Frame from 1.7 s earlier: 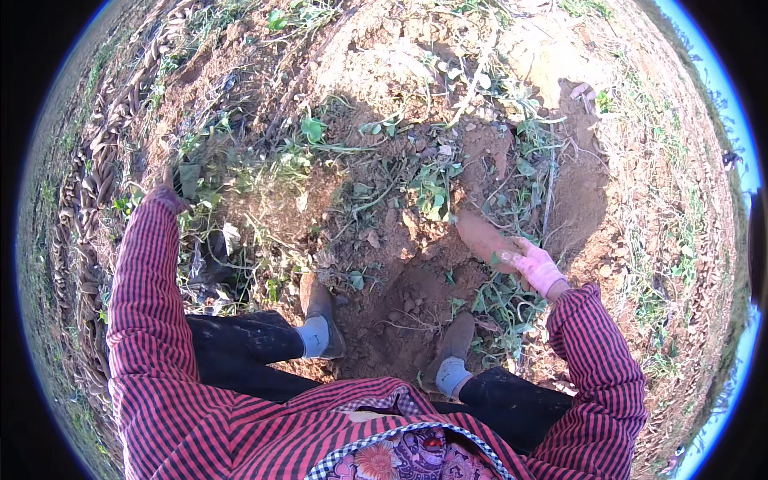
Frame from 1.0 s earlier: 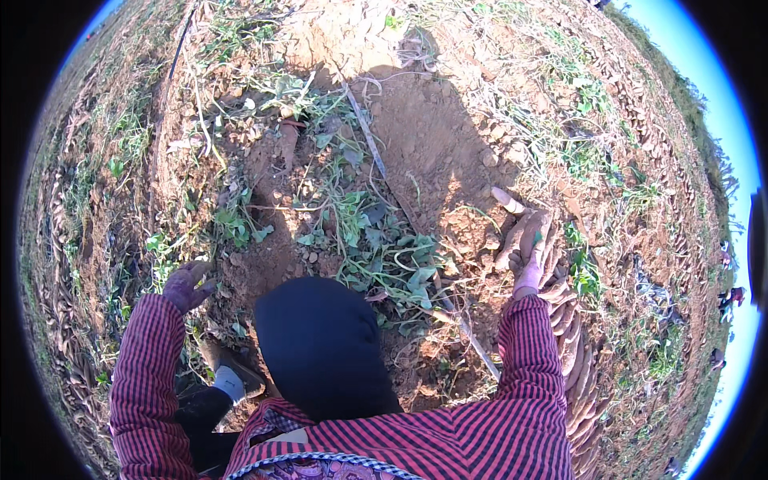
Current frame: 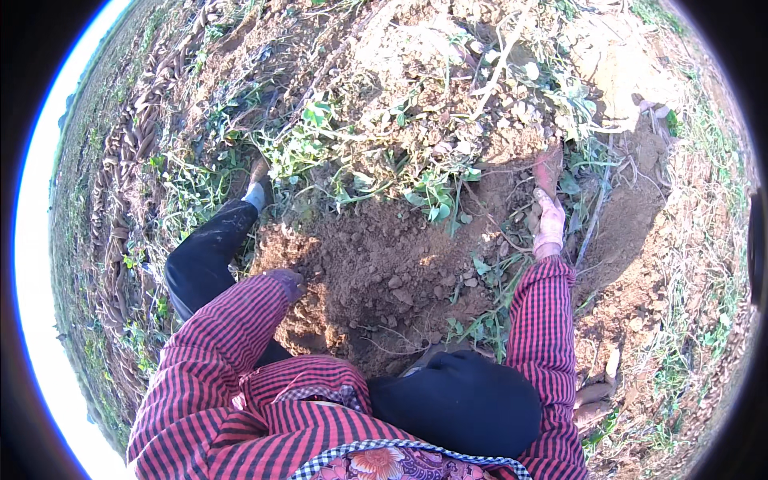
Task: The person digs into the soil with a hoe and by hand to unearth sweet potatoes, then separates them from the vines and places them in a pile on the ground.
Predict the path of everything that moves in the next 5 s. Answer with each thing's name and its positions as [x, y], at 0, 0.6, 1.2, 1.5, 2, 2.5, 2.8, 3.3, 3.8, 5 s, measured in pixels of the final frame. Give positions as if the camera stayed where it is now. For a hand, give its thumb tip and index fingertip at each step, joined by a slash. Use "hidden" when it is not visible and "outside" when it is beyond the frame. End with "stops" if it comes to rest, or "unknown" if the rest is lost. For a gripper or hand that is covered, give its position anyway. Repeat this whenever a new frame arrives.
plump pink sweet potato: [547, 172] [608, 356] [601, 367] stops
bunch of small pink sweet potatoes: hidden [549, 147] [511, 184] [491, 203] [428, 279] [450, 323] [573, 333] [620, 358] [620, 358] hidden
large fat sweet potato: hidden hidden hidden [531, 150] [488, 187] [518, 196] [521, 196] [513, 210] [514, 230] [594, 341]
long vine with root stem: hidden hidden hidden hidden [505, 139] [518, 149] [506, 161] [495, 186] [466, 238] [360, 205]
left hand: [312, 283]/[306, 280] [528, 173]/[522, 128] [550, 151]/[537, 138] [494, 182]/[496, 175] [409, 232]/[421, 231] [445, 263]/[452, 254] [462, 230]/[472, 216] [473, 253]/[473, 252] [466, 285]/[459, 286] [268, 153]/[262, 152]
right hand: [538, 192]/[540, 188] [584, 378]/[583, 371] [523, 317]/[538, 317] [525, 315]/[539, 313] [485, 292]/[510, 275] [443, 333]/[451, 293] [549, 347]/[575, 318] [491, 282]/[484, 273] [505, 279]/[517, 264] [599, 348]/[610, 341]

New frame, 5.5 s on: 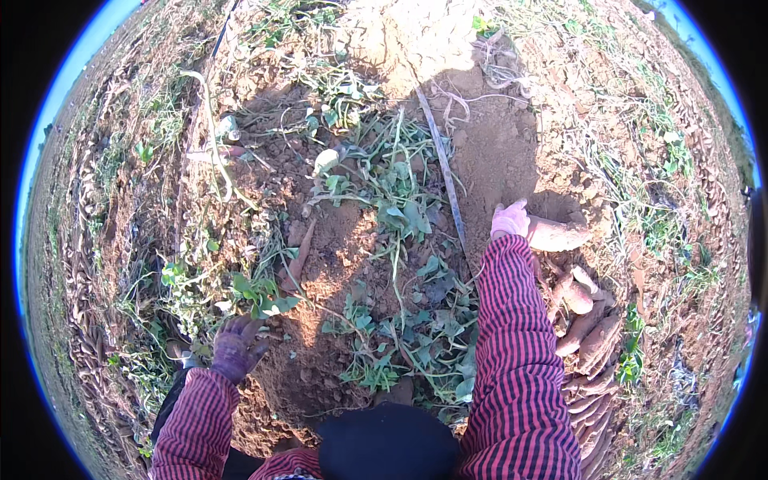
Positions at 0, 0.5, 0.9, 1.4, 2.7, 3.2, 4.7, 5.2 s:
large fat sweet potato: [554, 234] [559, 240] [554, 247] [543, 246] stops
slender tapered sweet potato: [299, 258] [299, 258] [299, 258] [299, 258] [299, 258] [325, 371] hidden hidden
tangle of green vines: hidden hidden hidden hidden [221, 303] [221, 303] [208, 252] [155, 289]
left hand: [260, 343]/[253, 319] [260, 363]/[253, 338] [265, 353]/[254, 336] [282, 338]/[279, 318] [260, 375]/[254, 385] [303, 402]/[296, 395] [263, 259]/[258, 263] [170, 320]/[171, 324]
right hand: [501, 207]/[522, 204] [517, 248]/[526, 258] [495, 224]/[502, 219] [561, 254]/[562, 249] [313, 299]/[305, 279] [342, 355]/[336, 342] [275, 286]/[285, 280] [329, 263]/[334, 241]

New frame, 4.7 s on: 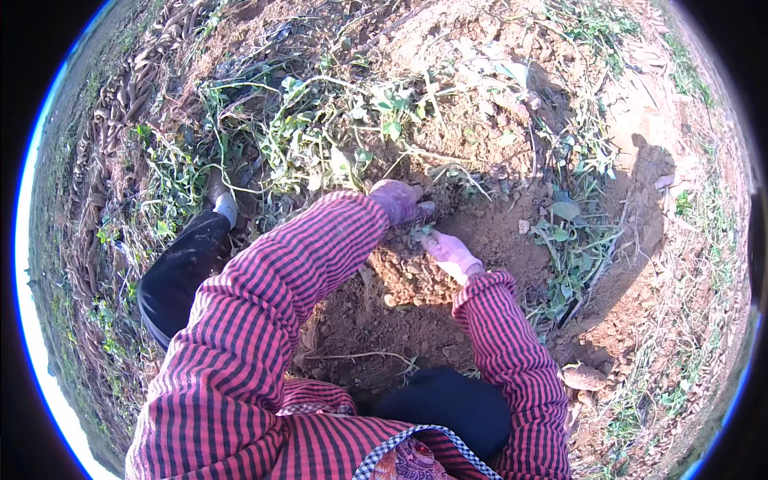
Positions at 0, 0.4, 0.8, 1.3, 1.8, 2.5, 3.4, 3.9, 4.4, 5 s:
tangle of green vines: [402, 156] [280, 118] [325, 136] [325, 136] [325, 136] [325, 136] hidden hidden hidden hidden
small pointed sweet potato: hidden hidden hidden hidden [420, 243] [420, 243] [420, 243] [405, 242] [558, 374] [558, 392]
long thin sweet potato: hidden hidden hidden hidden [536, 101] [536, 101] [507, 263] [428, 218] [575, 374] [571, 395]
clump of dry vine stems: hidden hidden hidden hidden hidden [416, 98] [349, 69] [330, 87] hidden hidden
left hand: [434, 207]/[415, 196] [259, 156]/[255, 158] [464, 235]/[480, 220] [408, 290]/[405, 275] [485, 124]/[480, 91] [396, 227]/[386, 190] [336, 82]/[338, 65] [425, 158]/[433, 143] [364, 228]/[358, 220] [290, 293]/[297, 250]
right hand: [417, 234]/[419, 230] [484, 268]/[500, 254] [462, 269]/[469, 262] [504, 235]/[507, 224] [494, 187]/[513, 166] [477, 256]/[477, 248] [492, 316]/[503, 302] [403, 275]/[424, 235] [532, 385]/[557, 379] [538, 411]/[553, 412]

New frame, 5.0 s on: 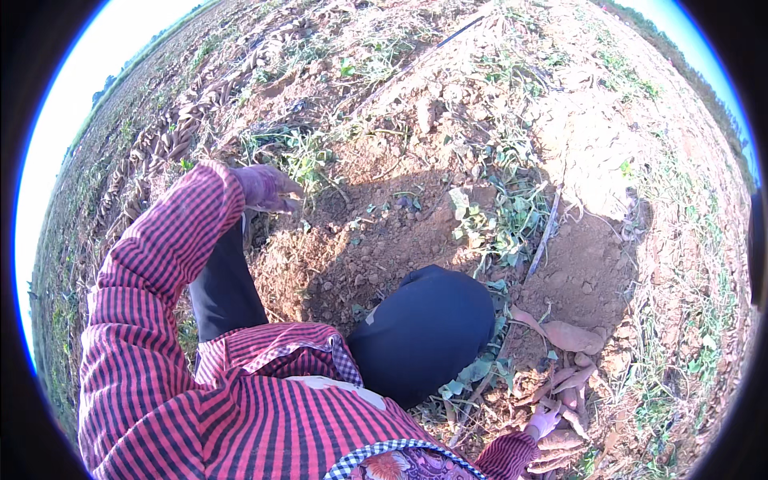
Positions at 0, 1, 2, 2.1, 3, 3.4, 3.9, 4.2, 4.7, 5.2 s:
stout dusty sweet potato: [425, 115] [427, 116] [572, 311] stops
left hand: [291, 211]/[300, 195] [429, 131]/[425, 133] [376, 163]/[385, 160] [357, 145]/[361, 143] [306, 170]/[301, 164] [341, 154]/[338, 144] [401, 143]/[406, 140] [442, 152]/[447, 148] [405, 181]/[405, 174] [372, 180]/[374, 174]
right hand: [543, 405]/[561, 404] [460, 183]/[461, 181] [443, 170]/[449, 167] [446, 155]/[454, 149] [436, 184]/[440, 185] [376, 133]/[384, 142] [455, 170]/[465, 180] [453, 166]/[457, 168] [469, 171]/[482, 175] [437, 208]/[443, 213]

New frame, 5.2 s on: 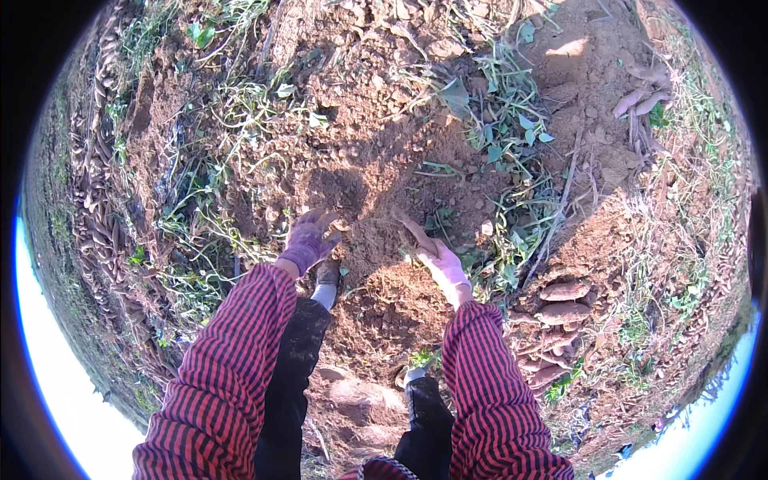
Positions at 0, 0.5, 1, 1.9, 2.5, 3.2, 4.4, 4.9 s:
root cluster with thin sweet potatoes: hidden [640, 134] [640, 134] [640, 134] [640, 134] [640, 134] [565, 177] [543, 187]
small tapered sweet potato: hidden hidden hidden hidden hidden hidden [648, 188] [619, 269]
pair of slim sweet potatoes: hidden hidden hidden hidden hidden hidden [631, 151] [580, 178]
left hand: [337, 237]/[332, 216] [294, 289]/[290, 275] [362, 192]/[361, 179] [398, 51]/[393, 43] [419, 178]/[421, 166] [449, 151]/[447, 130] [594, 172]/[590, 157] [533, 187]/[537, 171]
right hand: [426, 253]/[432, 240] [550, 347]/[554, 342] [500, 201]/[490, 201] [429, 130]/[439, 141] [628, 214]/[628, 209] [608, 200]/[632, 187] [609, 192]/[603, 184] [600, 257]/[615, 269]

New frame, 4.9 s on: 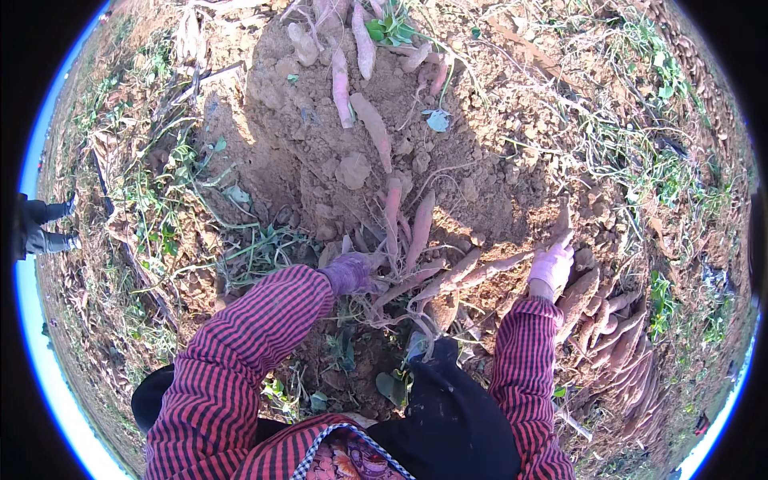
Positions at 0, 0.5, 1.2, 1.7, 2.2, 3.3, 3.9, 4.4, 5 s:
root cluster with thin sweet potatoes: [390, 282] [386, 267] [385, 305] [395, 284] [384, 297] [362, 315] [385, 270] [363, 313] hidden
small tapered sweet potato: [562, 224] [549, 253] [549, 253] [549, 253] [549, 253] [549, 253] [549, 253] [549, 253] hidden
pair of slim sweet potatoes: [408, 222] [451, 210] [554, 252] [543, 258] [543, 258] [543, 258] [543, 258] [543, 258] hidden
pair of long narrow sweet potatoes: [468, 271] [480, 277] [480, 277] [485, 274] [512, 222] [524, 251] [524, 251] [524, 251] hidden
pair of thin sweet potatoes: [410, 282] [413, 281] [417, 280] [417, 280] [417, 280] [368, 288] [424, 268] [472, 251] hidden
curved dusty sweet potato: [373, 128] [373, 128] [373, 128] [373, 128] [373, 128] [373, 128] [373, 128] [373, 128] [410, 85]
left hand: [387, 289]/[385, 259] [412, 289]/[406, 263] [352, 330]/[358, 301] [456, 308]/[441, 260] [429, 344]/[435, 328] [359, 304]/[364, 293] [377, 231]/[381, 210] [348, 354]/[354, 350] [410, 125]/[399, 101]
right hand: [535, 231]/[565, 215] [419, 231]/[439, 209] [509, 267]/[534, 266] [487, 273]/[486, 250] [485, 254]/[517, 216] [389, 297]/[375, 265] [403, 250]/[408, 220] [433, 285]/[406, 279] [458, 136]/[477, 131]

